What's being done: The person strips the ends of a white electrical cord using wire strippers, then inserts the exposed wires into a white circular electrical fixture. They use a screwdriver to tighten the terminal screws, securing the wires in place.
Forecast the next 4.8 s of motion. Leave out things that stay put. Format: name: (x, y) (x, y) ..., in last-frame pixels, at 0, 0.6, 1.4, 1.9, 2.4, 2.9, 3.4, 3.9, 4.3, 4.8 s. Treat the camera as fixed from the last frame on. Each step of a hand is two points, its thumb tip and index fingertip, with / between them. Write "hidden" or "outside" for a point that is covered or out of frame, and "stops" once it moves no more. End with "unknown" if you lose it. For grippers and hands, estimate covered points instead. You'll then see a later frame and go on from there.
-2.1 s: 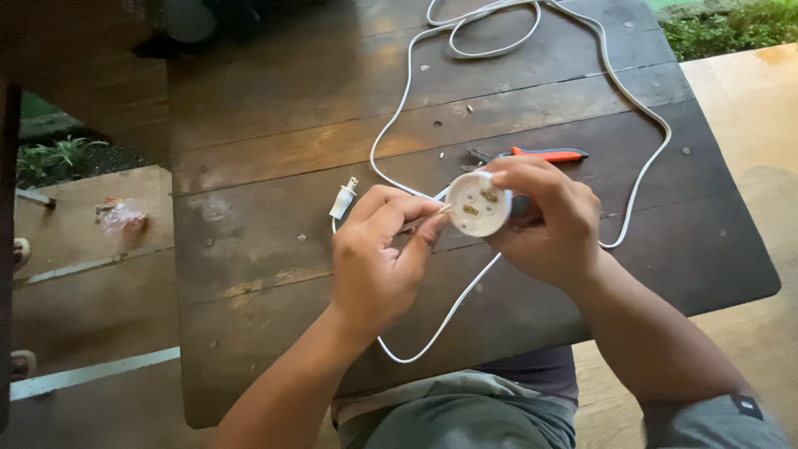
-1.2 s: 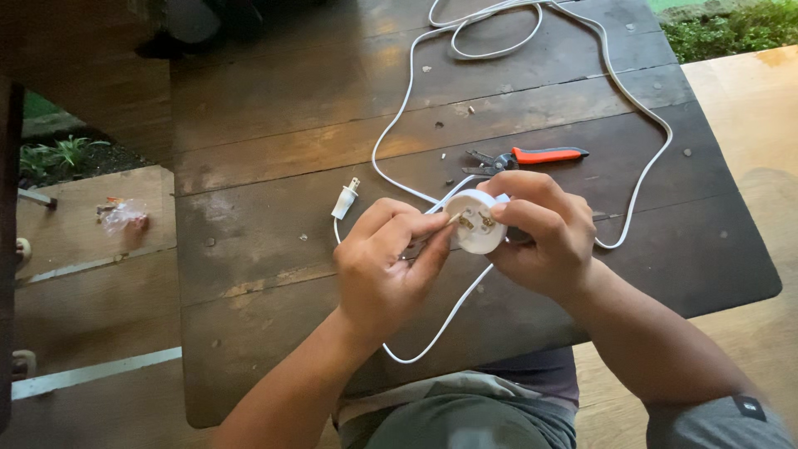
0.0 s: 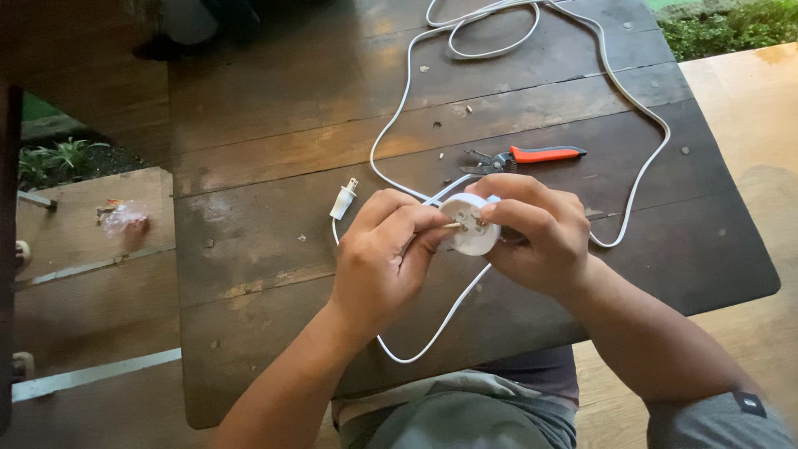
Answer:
white circular electrical fixture: (470, 224) (474, 219) (477, 214) (467, 213) (455, 206) (451, 217) (452, 220) (455, 220) (451, 215) (448, 212)
white electrical cord with plug: (434, 200) (439, 205) (430, 201) (438, 221) (411, 229) (409, 225) (410, 226) (410, 224) (408, 221) (404, 221)
red-handled screwdriver: (511, 234) (520, 220) (525, 217) (513, 216) (502, 221) (654, 198) (582, 216) (562, 224) (555, 210) (558, 193)
left hand: (447, 228)/(442, 215) (448, 236)/(438, 214) (449, 239)/(441, 230) (439, 232)/(429, 226) (435, 224)/(432, 217) (432, 224)/(427, 216) (435, 223)/(428, 218) (435, 222)/(429, 216) (431, 217)/(425, 211) (429, 215)/(424, 209)
right hand: (457, 224)/(490, 206) (461, 226)/(496, 183) (459, 233)/(490, 175) (453, 234)/(475, 174) (450, 242)/(459, 169) (662, 221)/(712, 146) (584, 235)/(639, 198) (608, 249)/(612, 201) (607, 227)/(619, 182) (596, 219)/(632, 171)

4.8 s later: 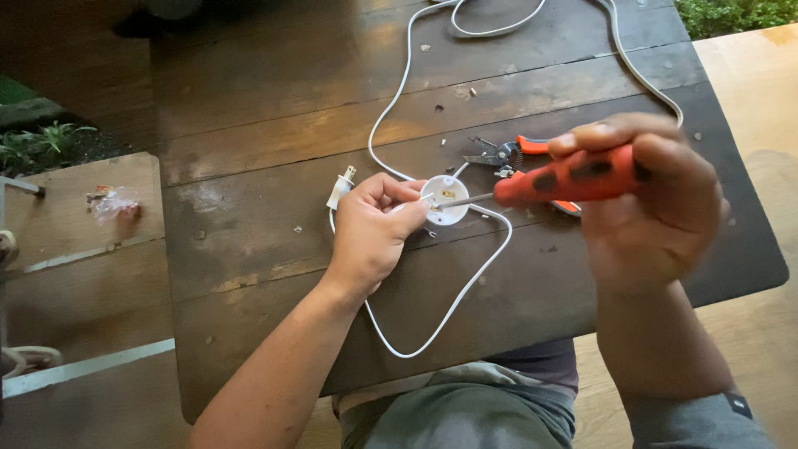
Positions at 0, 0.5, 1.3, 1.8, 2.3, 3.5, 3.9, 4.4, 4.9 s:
white circular electrical fixture: (444, 200) (442, 196) (449, 196) (442, 198) (444, 194) (436, 195) (440, 195) (424, 186) (432, 187)
white electrical cord with plug: (398, 208) (397, 204) (399, 212) (394, 209) (394, 210) (407, 190) (410, 192) (400, 188) (406, 189)
red-handled screwdriver: (561, 181) (588, 183) (485, 208) (476, 211) (480, 208) (471, 209) (474, 208) (676, 209) (547, 241)
left hand: (424, 203)/(419, 196) (420, 200)/(416, 194) (426, 208)/(427, 201) (416, 206)/(414, 198) (423, 205)/(417, 195) (414, 188)/(409, 191) (419, 195)/(414, 192) (407, 190)/(399, 184) (416, 191)/(408, 187)
right hand: (601, 209)/(644, 158) (634, 198)/(691, 128) (441, 227)/(450, 161) (435, 230)/(446, 163) (435, 223)/(450, 160) (425, 225)/(448, 168) (421, 225)/(449, 165) (713, 233)/(794, 203) (536, 263)/(628, 272)

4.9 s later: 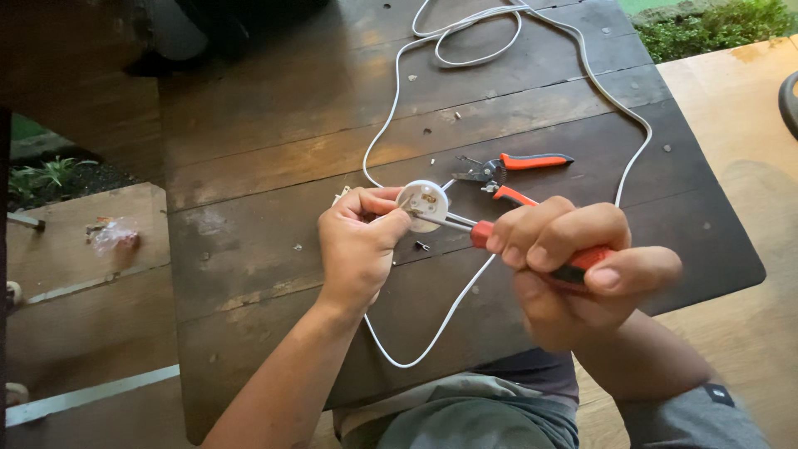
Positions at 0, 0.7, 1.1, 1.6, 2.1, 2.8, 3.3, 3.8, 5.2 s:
white circular electrical fixture: (423, 206) (422, 206) (424, 206) (425, 205) (420, 205) (416, 208) (403, 232) (402, 210) (423, 204)
white electrical cord with plug: (399, 208) (399, 208) (400, 208) (402, 209) (398, 208) (394, 206) (380, 231) (381, 208) (398, 207)
red-handled screwdriver: (524, 246) (531, 241) (532, 238) (535, 235) (496, 232) (491, 225) (475, 233) (495, 209) (513, 221)
left hand: (409, 210)/(401, 206) (405, 212)/(401, 210) (408, 212)/(404, 208) (409, 213)/(403, 208) (405, 213)/(401, 210) (401, 214)/(399, 213) (393, 239)/(389, 236) (390, 217)/(384, 212) (407, 212)/(401, 207)
right hand: (518, 267)/(591, 268) (522, 260)/(610, 256) (526, 257)/(603, 250) (523, 254)/(592, 248) (502, 238)/(529, 213) (469, 259)/(515, 221) (460, 262)/(486, 215) (469, 238)/(510, 192) (500, 237)/(549, 211)

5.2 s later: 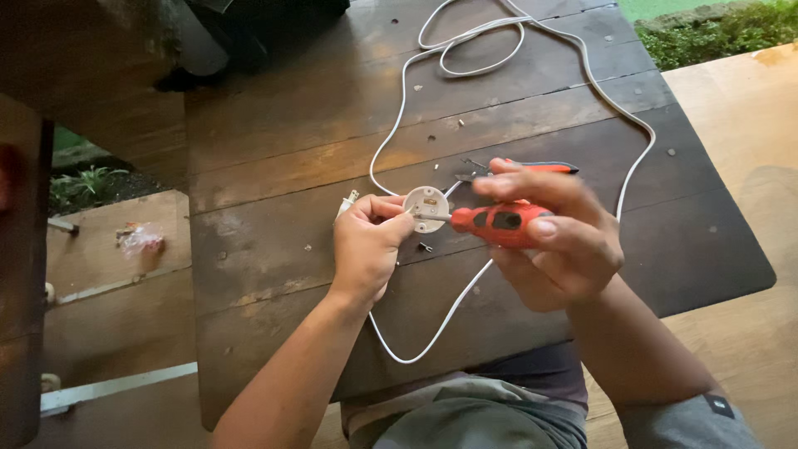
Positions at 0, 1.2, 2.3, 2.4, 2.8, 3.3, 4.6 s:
white circular electrical fixture: (426, 210) (422, 216) (448, 223) (450, 221) (447, 212) (453, 209) (462, 215)
white electrical cord with plug: (403, 212) (403, 215) (420, 215) (405, 219) (400, 228) (414, 208) (412, 205)
left hand: (411, 217)/(406, 212) (407, 216)/(399, 216) (421, 227)/(417, 222) (427, 230)/(421, 223) (409, 228)/(417, 207) (406, 228)/(410, 205) (425, 231)/(432, 217)
right hand: (489, 239)/(523, 213) (479, 249)/(527, 221) (450, 268)/(430, 192) (451, 262)/(432, 192) (450, 249)/(435, 172) (454, 241)/(446, 177) (457, 237)/(452, 195)

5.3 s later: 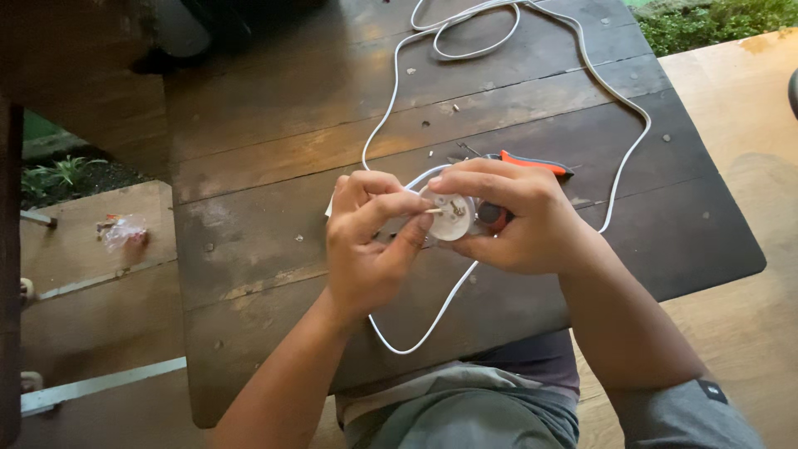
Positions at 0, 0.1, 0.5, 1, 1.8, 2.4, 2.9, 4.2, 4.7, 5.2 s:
white circular electrical fixture: (448, 213) (449, 214) (446, 216) (444, 201) (459, 177) (461, 175) (429, 163) (412, 186) (411, 192) (413, 200)
white electrical cord with plug: (414, 186) (415, 186) (420, 188) (419, 200) (432, 211) (433, 210) (415, 202) (417, 233) (435, 232) (419, 246)
red-handled screwdriver: (493, 217) (494, 217) (490, 219) (476, 214) (483, 209) (488, 203) (528, 182) (609, 149) (606, 212) (576, 116)
left hand: (429, 218)/(426, 204) (431, 219)/(425, 205) (420, 216)/(419, 212) (417, 201)/(419, 192) (412, 205)/(416, 204) (412, 199)/(418, 197) (390, 185)/(401, 183) (408, 216)/(398, 159) (427, 231)/(403, 173) (405, 228)/(419, 178)
right hand: (453, 238)/(435, 186) (455, 239)/(435, 187) (455, 246)/(429, 191) (440, 222)/(424, 192) (450, 209)/(445, 195) (449, 209)/(444, 194) (472, 195)/(479, 143) (628, 160)/(686, 86) (620, 250)/(738, 196) (611, 110)/(686, 33)

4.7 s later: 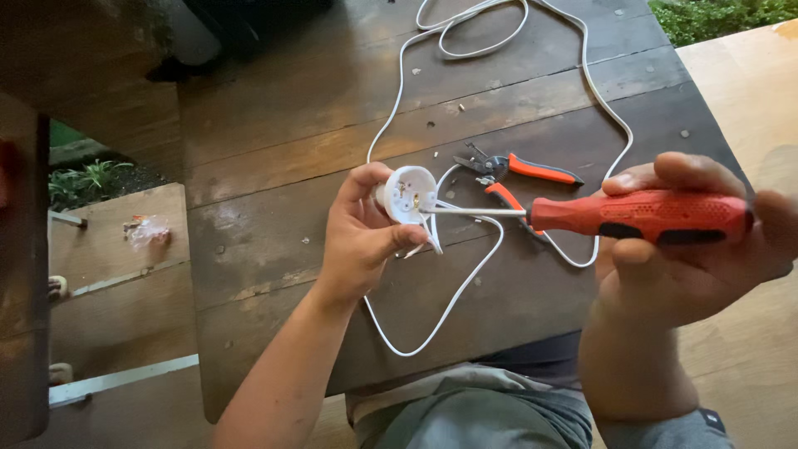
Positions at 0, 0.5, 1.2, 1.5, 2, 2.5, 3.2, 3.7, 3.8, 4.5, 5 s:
white circular electrical fixture: (408, 195) (411, 202) (415, 204) (418, 207) (415, 208) (416, 209) (413, 201) (413, 202) (413, 202) (413, 201) (407, 197)
white electrical cord with plug: (431, 234) (417, 248) (421, 249) (423, 251) (426, 253) (430, 253) (443, 240) (444, 241) (444, 241) (438, 243) (434, 239)
red-handled screwdriver: (605, 216) (575, 115) (568, 125) (563, 128) (575, 134) (576, 135) (592, 199) (563, 188) (563, 188) (544, 206) (528, 177)
left hand: (423, 233)/(400, 175) (400, 231)/(418, 179) (401, 230)/(419, 182) (412, 233)/(422, 186) (418, 238)/(418, 185) (417, 244)/(416, 185) (427, 227)/(398, 191) (427, 230)/(399, 194) (426, 229)/(398, 192) (424, 224)/(402, 190) (417, 218)/(395, 189)
right hand: (619, 256)/(746, 200) (611, 109)/(693, 25) (595, 120)/(662, 50) (590, 125)/(658, 41) (600, 140)/(668, 70) (595, 144)/(666, 76) (601, 222)/(714, 167) (574, 222)/(686, 171) (576, 223)/(679, 172) (584, 260)/(626, 197) (598, 209)/(635, 154)

